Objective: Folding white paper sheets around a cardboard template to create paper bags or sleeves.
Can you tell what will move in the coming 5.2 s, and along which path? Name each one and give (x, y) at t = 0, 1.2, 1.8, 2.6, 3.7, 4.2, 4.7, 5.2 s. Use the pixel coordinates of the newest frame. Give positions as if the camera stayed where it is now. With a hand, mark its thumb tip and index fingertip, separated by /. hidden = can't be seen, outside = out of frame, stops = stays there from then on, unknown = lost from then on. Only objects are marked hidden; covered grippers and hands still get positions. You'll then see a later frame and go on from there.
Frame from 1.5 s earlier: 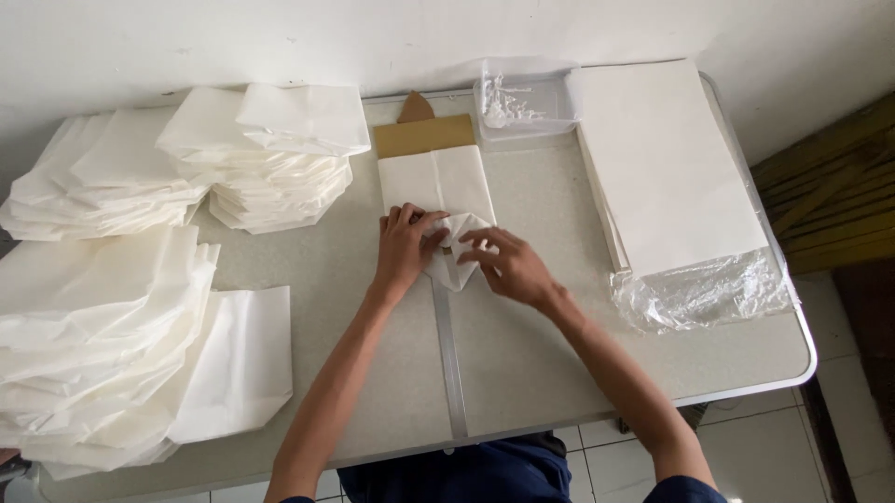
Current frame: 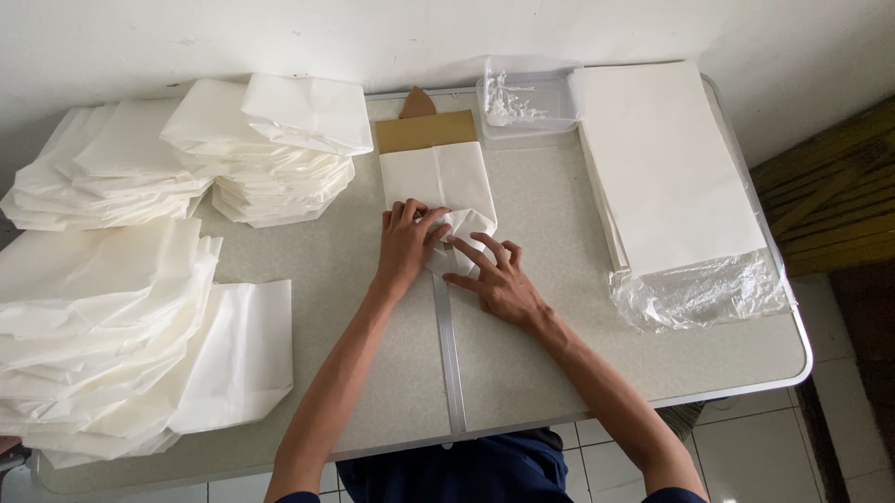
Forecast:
left hand: (448, 226)/(447, 214) (446, 224)/(443, 196) (441, 284)/(435, 279) (431, 260)/(429, 256) (443, 244)/(434, 211) (445, 258)/(446, 244) (447, 254)/(436, 246) (416, 230)/(421, 218)
right hand: (485, 271)/(446, 281) (474, 268)/(459, 250) (470, 277)/(456, 263) (462, 265)/(454, 241) (457, 241)/(468, 189) (467, 253)/(455, 209) (450, 260)/(444, 225) (428, 229)/(430, 183)

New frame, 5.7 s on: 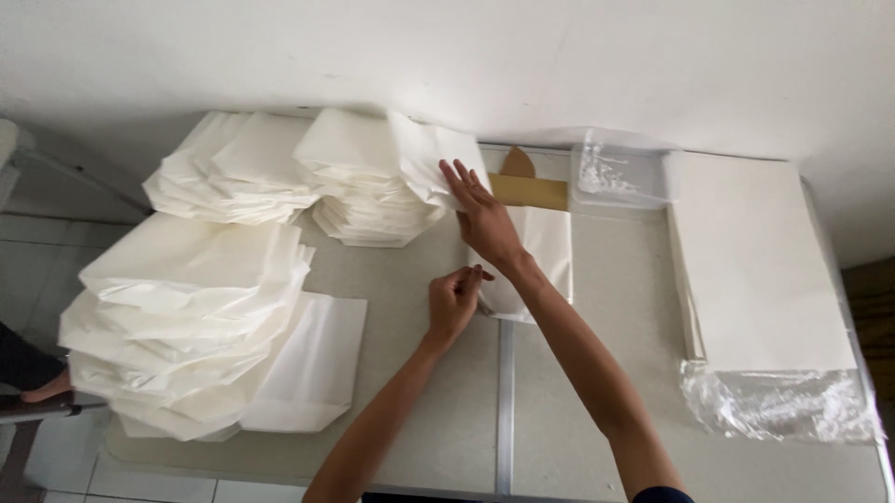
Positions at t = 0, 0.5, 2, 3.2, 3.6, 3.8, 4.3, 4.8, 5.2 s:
yellow-brown cardboard template: (530, 193) (530, 193) (530, 193) (549, 160) (538, 157) (548, 155) (552, 151) (535, 153) (491, 173)
white paper bag: (529, 260) (529, 261) (522, 257) (538, 246) (530, 246) (535, 244) (537, 242) (525, 243) (522, 248)
white paper bag: (435, 162) (301, 108) (298, 134) stops
left hand: (483, 265)/(485, 290) (485, 281)/(487, 281) (492, 272)/(492, 272) (518, 304)/(490, 261) (518, 309)/(495, 279) (517, 299)/(503, 287) (470, 276)/(483, 287) (524, 305)/(503, 303) (494, 295)/(485, 282)
right hand: (461, 207)/(441, 164) (348, 133)/(287, 104) (534, 308)/(530, 277) (545, 305)/(590, 257) (570, 289)/(564, 268) (575, 286)/(562, 272) (548, 302)/(577, 258) (531, 310)/(548, 276) (563, 303)/(628, 253)

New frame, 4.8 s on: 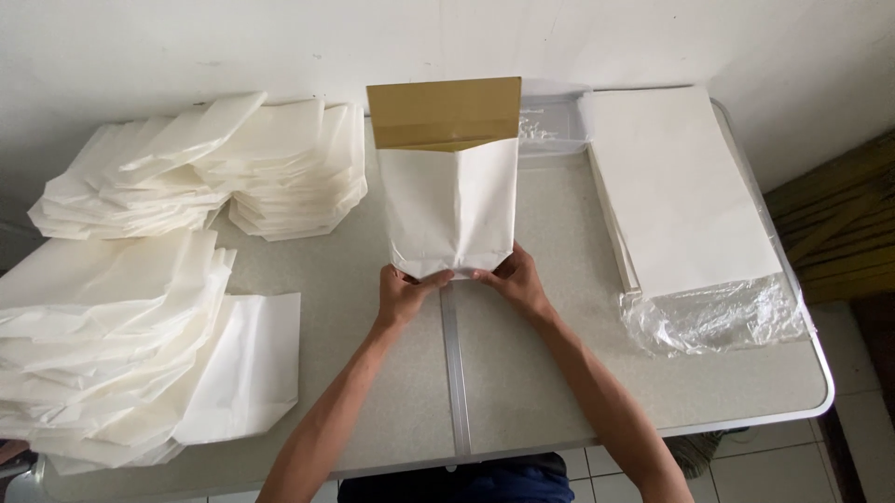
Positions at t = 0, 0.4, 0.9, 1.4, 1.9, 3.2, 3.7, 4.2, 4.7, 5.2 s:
yellow-brown cardboard template: (445, 116) (409, 144) (386, 222) (392, 255) (402, 250) (476, 278) (479, 277) (477, 281) (477, 280) (463, 275)
white paper bag: (449, 210) (450, 216) (470, 233) (474, 249) (503, 239) (314, 144) (324, 139) (284, 128) (262, 139) (274, 135)
left hand: (456, 271)/(436, 273) (432, 268)/(423, 257) (330, 241)/(374, 227) (410, 255)/(403, 262) (379, 252)/(364, 263) (414, 253)/(399, 237) (411, 256)/(406, 249) (398, 268)/(394, 277) (399, 266)/(395, 276) (405, 237)/(394, 224)
right hand: (468, 275)/(481, 239) (499, 263)/(551, 201) (535, 235)/(567, 201) (532, 232)/(544, 198) (568, 227)/(591, 199) (372, 156)/(393, 145) (361, 152)/(391, 123) (304, 168)/(316, 136) (293, 168)/(276, 155) (391, 178)/(384, 142)

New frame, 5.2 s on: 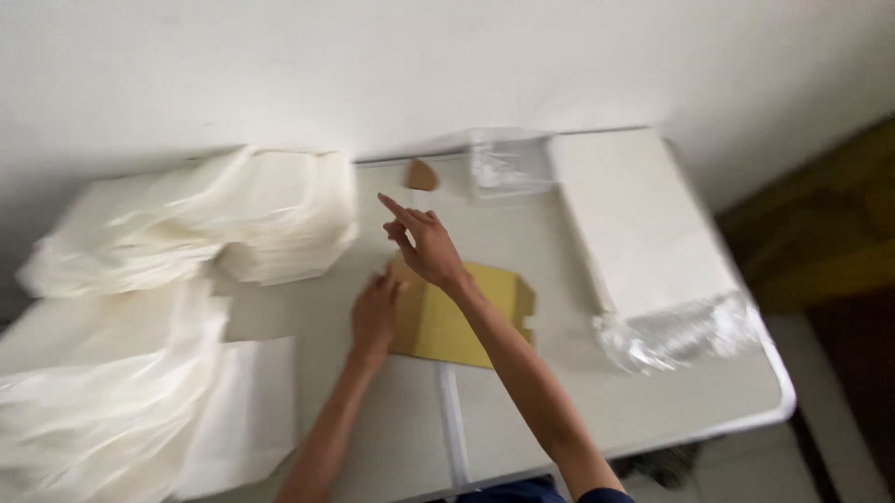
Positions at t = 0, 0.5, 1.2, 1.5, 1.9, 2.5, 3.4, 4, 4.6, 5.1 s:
yellow-brown cardboard template: (459, 314) (456, 321) (456, 321) (455, 322) (453, 322) (450, 282) (441, 238) (471, 278) (473, 301) (463, 294)
white paper sheet: hidden (660, 227) (648, 218) (670, 174) (627, 175) (575, 209) (454, 321) (443, 306) (463, 325) (455, 320)
left hand: (403, 282)/(392, 270) (511, 261)/(524, 258) (556, 326)/(565, 283) (519, 395)/(512, 328) (487, 420)/(497, 364) (447, 355)/(452, 344) (487, 295)/(491, 279) (461, 297)/(456, 273) (438, 305)/(417, 303) (431, 304)/(410, 279)
right hand: (389, 230)/(382, 199) (585, 227)/(592, 203) (643, 236)/(670, 193) (665, 208)/(722, 163) (587, 194)/(647, 154) (530, 231)/(565, 181) (512, 286)/(511, 278) (496, 271)/(517, 228) (501, 286)/(513, 246) (498, 294)/(517, 242)

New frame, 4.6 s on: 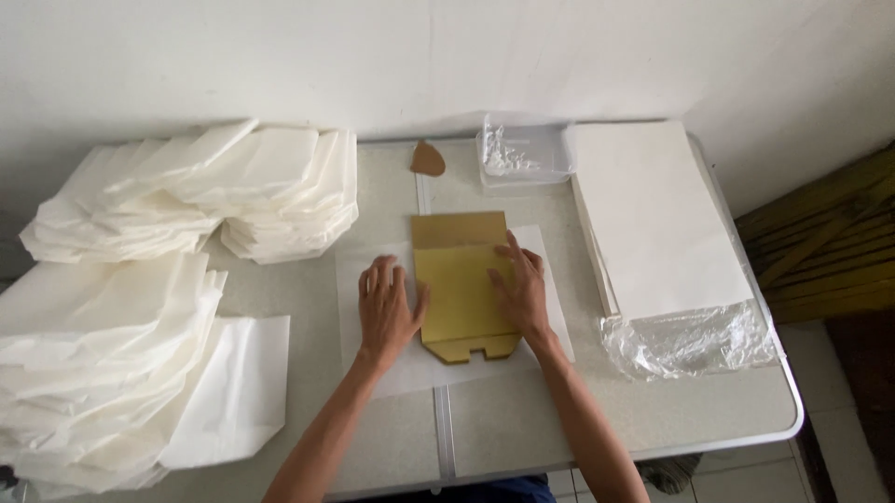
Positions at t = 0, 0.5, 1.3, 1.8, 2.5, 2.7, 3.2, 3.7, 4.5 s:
yellow-brown cardboard template: (464, 285) (454, 277) (448, 272) (440, 263) (455, 275) stops
left hand: (427, 287)/(405, 284) (419, 285)/(400, 258) (412, 278)/(397, 250) (418, 279)/(390, 249) (426, 295)/(404, 257) (422, 286)/(399, 254) (421, 279)/(399, 252) (414, 279)/(397, 251) (417, 281)/(404, 246)
right hand: (494, 272)/(509, 231) (490, 280)/(514, 226) (480, 282)/(498, 236) (478, 285)/(493, 236) (493, 279)/(515, 230) stops

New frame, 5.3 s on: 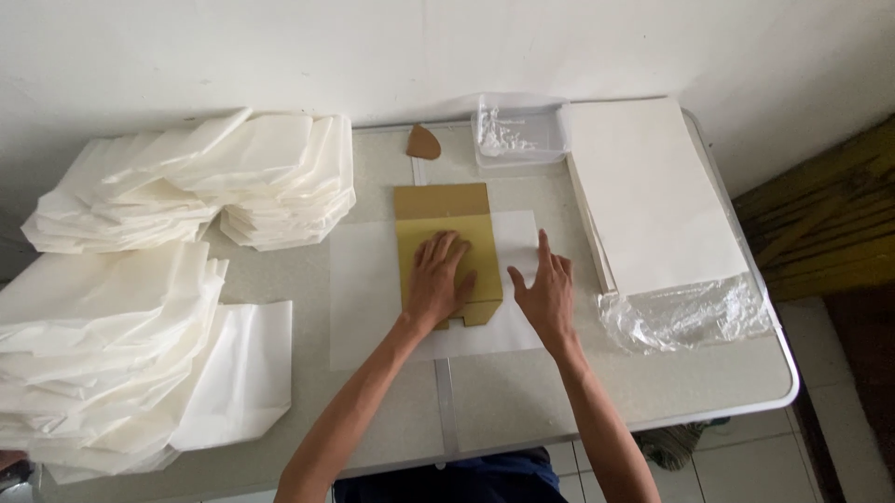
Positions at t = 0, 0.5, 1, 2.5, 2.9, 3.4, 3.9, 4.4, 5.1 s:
yellow-brown cardboard template: (449, 254) (448, 255) (446, 256) (443, 253) (445, 254) (438, 253) (433, 248) (431, 236) (427, 231)
left hand: (472, 273)/(470, 246) (454, 266)/(449, 239) (446, 264)/(426, 230) (447, 261)/(419, 231) (448, 264)/(420, 233) (450, 261)/(420, 230) (444, 261)/(419, 229) (444, 270)/(455, 238) (467, 239)/(477, 222)
right hand: (510, 271)/(542, 234) (496, 267)/(523, 216) (497, 257)/(515, 213) (538, 255)/(562, 206) (535, 256)/(557, 206) (467, 268)/(477, 212) (451, 280)/(450, 240) (451, 279)/(459, 239) (464, 243)/(489, 206)

